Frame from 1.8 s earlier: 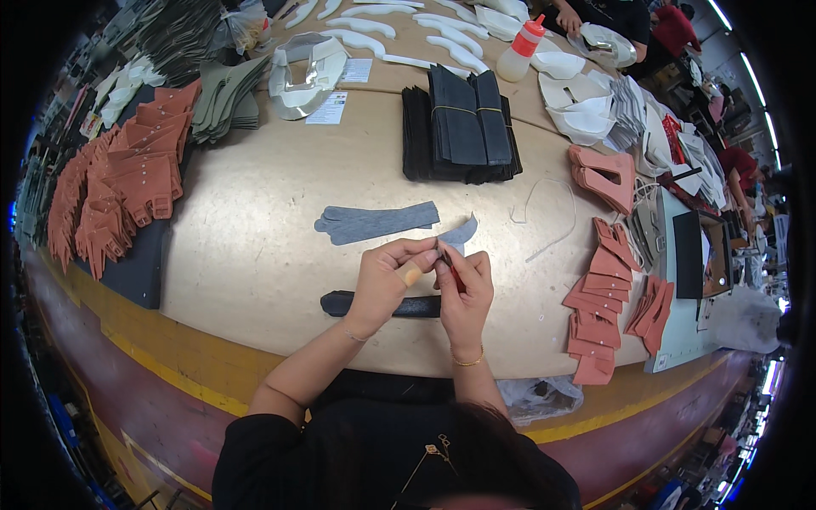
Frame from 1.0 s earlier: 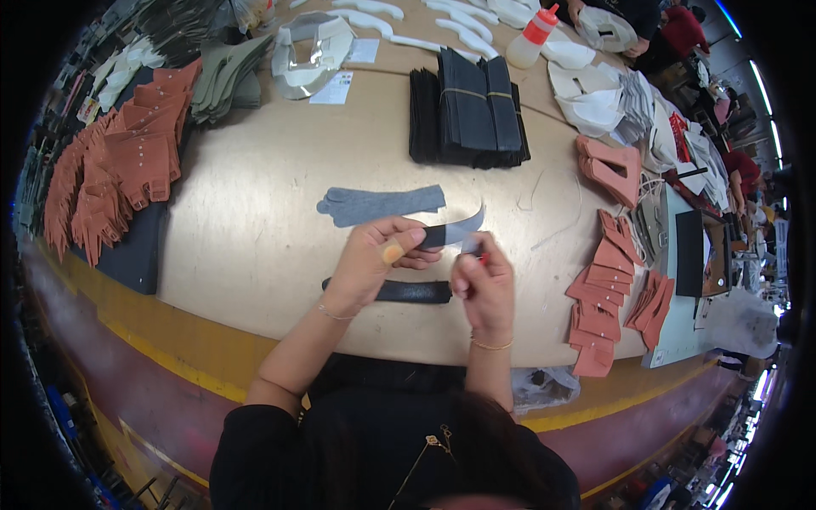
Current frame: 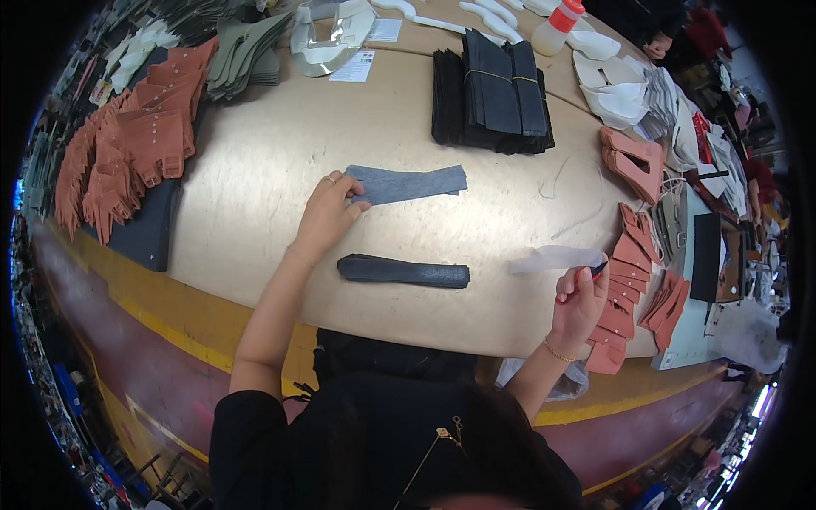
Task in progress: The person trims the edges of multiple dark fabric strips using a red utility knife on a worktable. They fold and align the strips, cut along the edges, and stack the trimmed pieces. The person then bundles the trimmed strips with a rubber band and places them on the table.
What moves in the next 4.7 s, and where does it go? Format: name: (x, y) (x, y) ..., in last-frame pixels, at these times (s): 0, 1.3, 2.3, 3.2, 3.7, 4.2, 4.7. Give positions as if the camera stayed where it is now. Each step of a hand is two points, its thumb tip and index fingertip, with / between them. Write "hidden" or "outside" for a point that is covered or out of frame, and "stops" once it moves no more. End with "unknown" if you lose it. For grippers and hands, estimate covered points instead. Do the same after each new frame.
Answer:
red thread snips: (585, 278) (463, 239) (585, 287) (453, 242) (459, 235) (587, 293) (582, 285)
bunch of translucent backing film: (561, 260) hidden (572, 263) (464, 207) (468, 204) (567, 273) (564, 258)
dark fabric strip: (403, 182) (465, 194) (407, 271) (407, 271) (407, 271) hidden hidden
dark fabric strip: hidden hidden hidden (458, 190) (462, 194) (424, 267) (403, 270)
left hand: (364, 204)/(358, 190) (432, 220)/(441, 205) (343, 239)/(337, 223) (427, 221)/(433, 205) (431, 217)/(436, 202) (353, 260)/(358, 258) (349, 224)/(342, 207)
right hand: (585, 269)/(595, 250) (447, 232)/(450, 206) (591, 270)/(600, 252) (443, 236)/(445, 204) (443, 232)/(447, 206) (600, 277)/(611, 258) (590, 268)/(596, 252)

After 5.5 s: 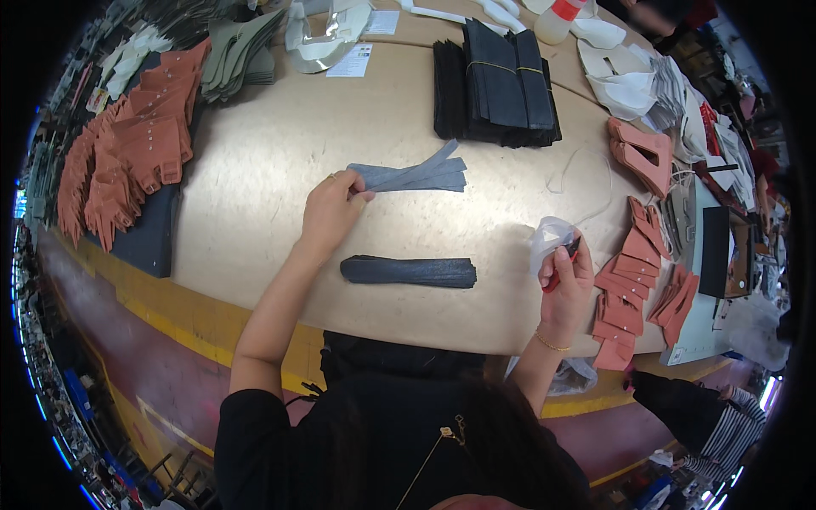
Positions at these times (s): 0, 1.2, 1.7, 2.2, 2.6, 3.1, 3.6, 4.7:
red thread snips: (561, 260) hidden (577, 282) (590, 279) (584, 277) (557, 256) hidden (568, 275)
bunch of translucent backing film: (552, 238) (472, 213) (554, 247) (575, 244) (570, 245) (553, 237) (481, 216) (545, 248)
dark fabric strip: (411, 171) (460, 191) (421, 255) (406, 269) (404, 271) (404, 271) (404, 271) hidden
dark fabric strip: hidden hidden hidden hidden hidden (408, 170) (471, 194) (441, 258)
left hand: (367, 194)/(359, 186) (417, 213)/(416, 196) (348, 257)/(347, 249) (339, 265)/(339, 261) (344, 236)/(337, 228) (358, 193)/(352, 187) (427, 228)/(432, 210) (357, 250)/(365, 247)
right hand: (559, 248)/(564, 227) (445, 232)/(446, 206) (584, 258)/(595, 239) (597, 261)/(607, 242) (587, 257)/(596, 239) (549, 249)/(558, 229) (447, 249)/(449, 218) (579, 257)/(589, 234)

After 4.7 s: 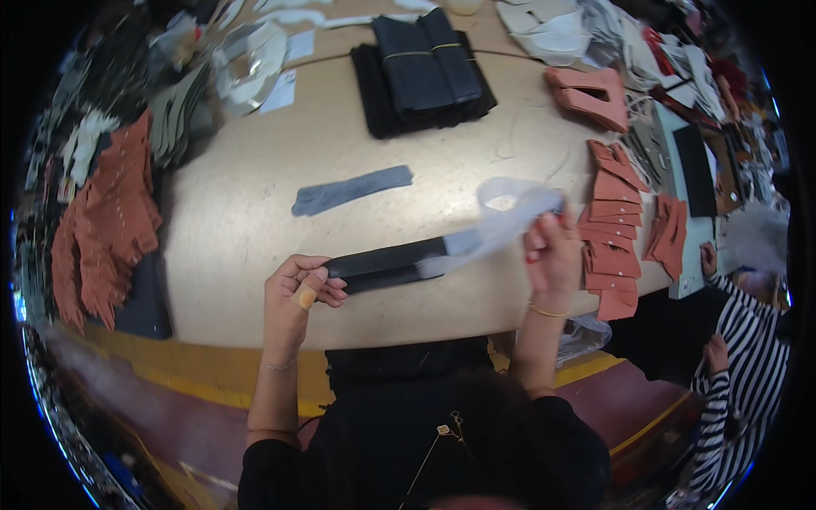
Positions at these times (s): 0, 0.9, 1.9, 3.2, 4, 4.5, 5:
red thread snips: (538, 237) (560, 237) (409, 228) (568, 236) hidden hidden (576, 257)
bunch of translucent backing film: (507, 217) (541, 205) (416, 203) (540, 209) (406, 206) (441, 228) (557, 231)
dark fabric strip: (398, 255) (375, 276) (375, 276) hidden hidden hidden hidden
dark fabric strip: hidden (357, 187) (403, 189) (372, 278) (372, 278) (372, 278) hidden
dark fabric strip: hidden hidden hidden (344, 188) (402, 188) (387, 233) (366, 276)
left hand: (321, 268)/(329, 264) (317, 212)/(307, 204) (383, 224)/(386, 205) (309, 195)/(302, 182) (382, 236)/(382, 211) (351, 238)/(358, 233) (310, 287)/(314, 287)
right hand: (544, 217)/(549, 190) (561, 218)/(565, 198) (403, 229)/(393, 204) (568, 222)/(572, 198) (399, 238)/(389, 211) (462, 233)/(458, 203) (592, 236)/(596, 216)

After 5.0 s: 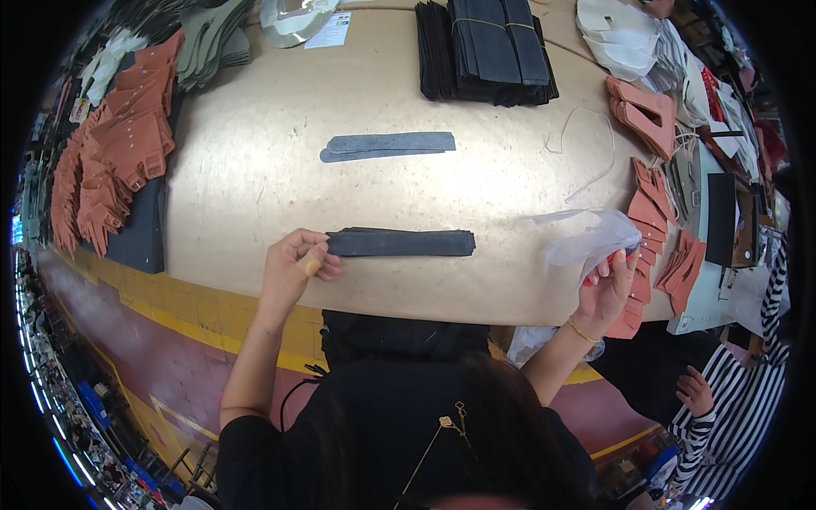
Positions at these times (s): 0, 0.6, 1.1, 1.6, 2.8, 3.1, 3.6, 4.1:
red thread snips: (602, 269) (603, 251) hidden hidden (593, 233) (529, 230) (553, 209) (447, 197)
bunch of translucent backing film: (589, 238) (580, 225) (473, 170) (458, 174) (556, 222) (530, 215) (522, 191) (437, 169)
dark fabric strip: (390, 142) (392, 142) (442, 154) (451, 145) (398, 242) stops
dark fabric strip: hidden hidden (389, 140) (389, 140) (389, 140) (391, 140) (398, 136) (438, 144)
left hand: (325, 240)/(328, 242) (344, 149)/(340, 133) (407, 181)/(411, 159) (426, 194)/(430, 164) (327, 219)/(319, 203) (340, 158)/(334, 136) (348, 153)/(343, 146) (408, 176)/(410, 160)
right hand: (622, 252)/(630, 234) (604, 241)/(612, 220) (451, 201)/(448, 170) (444, 201)/(441, 171) (584, 232)/(587, 212) (528, 236)/(523, 218) (535, 209)/(535, 188) (438, 196)/(431, 154)

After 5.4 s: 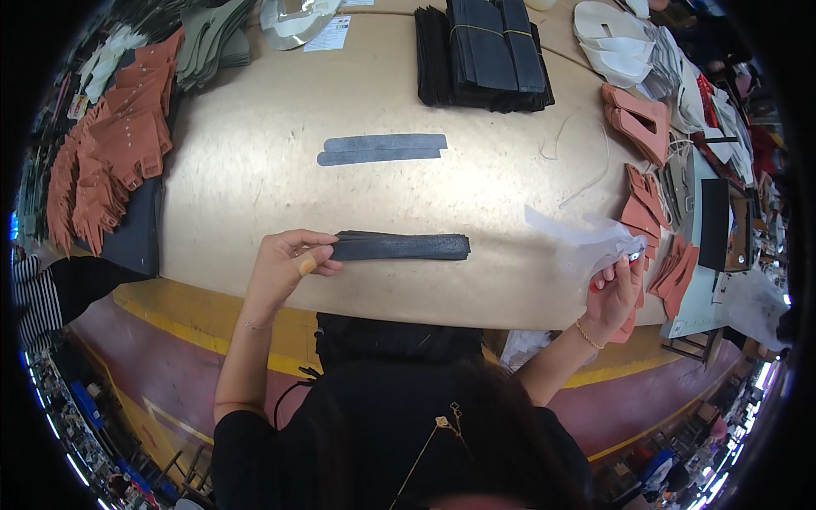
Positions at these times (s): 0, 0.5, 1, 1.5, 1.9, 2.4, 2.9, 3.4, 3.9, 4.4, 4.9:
red thread snips: (609, 274) (592, 246) (463, 206) (461, 204) (460, 202) (458, 199) hidden hidden hidden (540, 210) (507, 210)
bunch of translucent backing film: (594, 242) (561, 222) (451, 178) (452, 165) (447, 161) (437, 179) (583, 241) (537, 256) (528, 269) (524, 179) (447, 185)
dark fabric strip: (385, 142) (384, 143) (438, 153) (459, 147) (455, 144) (457, 150) (413, 255) (398, 249) stops
dark fabric strip: (379, 156) (379, 156) (379, 156) (379, 156) (379, 156) (379, 156) (379, 156) (379, 156) (386, 148) (418, 154) (453, 142)
left hand: (330, 246)/(335, 237) (337, 160)/(327, 143) (397, 166)/(399, 151) (424, 186)/(428, 172) (423, 182)/(427, 168) (420, 178)/(424, 164) (327, 243)/(334, 236) (322, 185)/(312, 170) (330, 165)/(324, 158) (384, 173)/(388, 162) (424, 181)/(426, 165)
right hand: (623, 256)/(633, 237) (590, 233)/(597, 209) (457, 201)/(454, 167) (445, 197)/(442, 163) (441, 201)/(437, 170) (440, 199)/(439, 172) (615, 254)/(627, 230) (549, 263)/(545, 245) (500, 284)/(493, 267) (524, 211)/(529, 183) (449, 191)/(443, 163)

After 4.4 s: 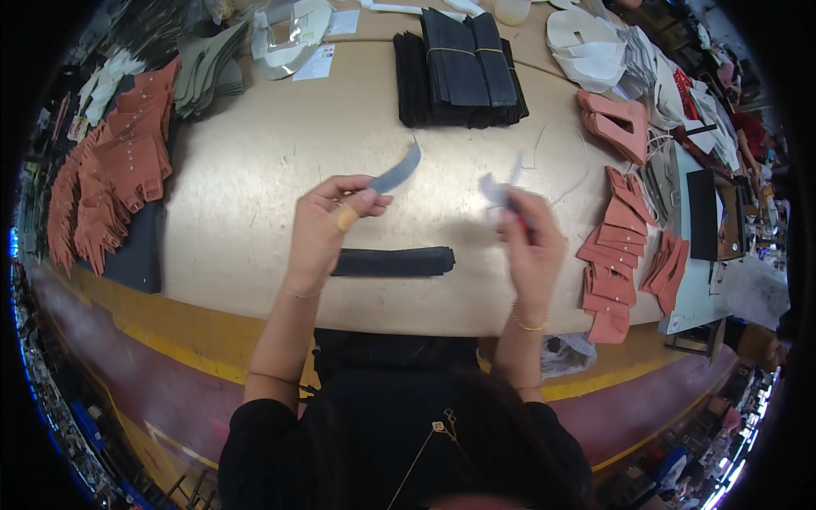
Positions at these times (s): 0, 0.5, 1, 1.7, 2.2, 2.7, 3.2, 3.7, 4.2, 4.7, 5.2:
red thread snips: (519, 217) (486, 220) (450, 224) (589, 359) (517, 353) (526, 334) (539, 303) (557, 249) (569, 260) stops
stack of dark strips: (386, 263) (386, 263) (386, 263) (386, 263) (386, 263) (386, 263) (386, 263) (391, 260) (389, 270) (391, 276) (382, 230)
bunch of translucent backing film: (500, 189) (427, 199) (427, 215) (612, 344) (529, 346) hidden hidden hidden hidden hidden hidden
dark fabric strip: (398, 172) (430, 158) (435, 173) (391, 260) (387, 259) (387, 259) (387, 259) hidden hidden hidden hidden
left hand: (368, 191)/(373, 181) (406, 197)/(407, 182) (393, 192)/(399, 180) (310, 260)/(311, 251) (294, 255)/(289, 233) (292, 245)/(285, 219) (332, 251)/(326, 216) (385, 266)/(385, 234) (381, 292)/(385, 253) (375, 290)/(390, 251) (377, 249)/(370, 208)
right hand: (503, 218)/(505, 191) (430, 205)/(422, 179) (434, 211)/(427, 188) (608, 359)/(611, 352) (522, 342)/(532, 335) (537, 358)/(544, 350) (544, 361)/(552, 367) (548, 239)/(558, 216) (458, 181)/(455, 173) (560, 361)/(565, 360) (572, 351)/(573, 350)

